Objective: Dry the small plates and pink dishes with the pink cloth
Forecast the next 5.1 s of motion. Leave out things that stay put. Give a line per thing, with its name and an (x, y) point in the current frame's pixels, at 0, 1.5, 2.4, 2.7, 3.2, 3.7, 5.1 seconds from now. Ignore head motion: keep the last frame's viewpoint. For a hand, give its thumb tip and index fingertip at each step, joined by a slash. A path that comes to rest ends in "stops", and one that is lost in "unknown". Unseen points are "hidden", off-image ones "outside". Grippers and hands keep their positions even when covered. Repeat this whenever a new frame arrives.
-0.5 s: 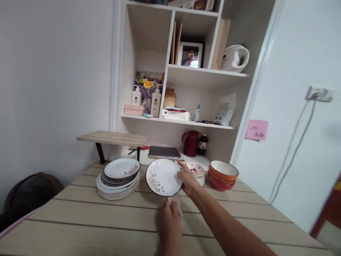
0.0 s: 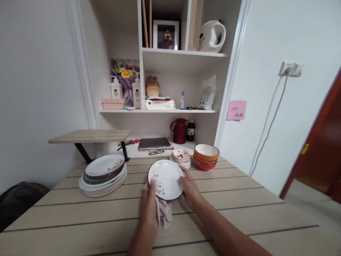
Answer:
white floral plate with dark rim: (166, 179) (166, 194) (164, 191) (169, 182) (161, 198) (166, 187) (165, 190)
pink cloth: (164, 211) (163, 190) (148, 190) (159, 192) (141, 193) (162, 200) (156, 192)
left hand: (153, 182)/(157, 181) (158, 193)/(161, 185) (153, 196)/(155, 184) (161, 200)/(167, 186) (148, 195)/(150, 183) (168, 197)/(174, 185) (162, 194)/(160, 181)
right hand: (179, 182)/(178, 166) (174, 178)/(164, 183) (175, 177)/(163, 182) (183, 172)/(170, 174) (170, 181)/(161, 185) (178, 174)/(167, 179) (178, 174)/(164, 180)

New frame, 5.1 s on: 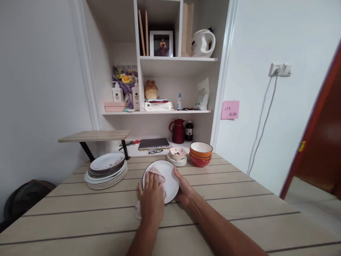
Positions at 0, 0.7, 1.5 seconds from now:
white floral plate with dark rim: (161, 182) (167, 172) (168, 172)
pink cloth: (153, 183) (168, 187) (163, 186)
left hand: (158, 185)/(157, 175) (174, 193)/(179, 180) (168, 195)/(172, 178)
right hand: (173, 168)/(161, 174) (181, 162)/(168, 168) (179, 162)/(169, 166)

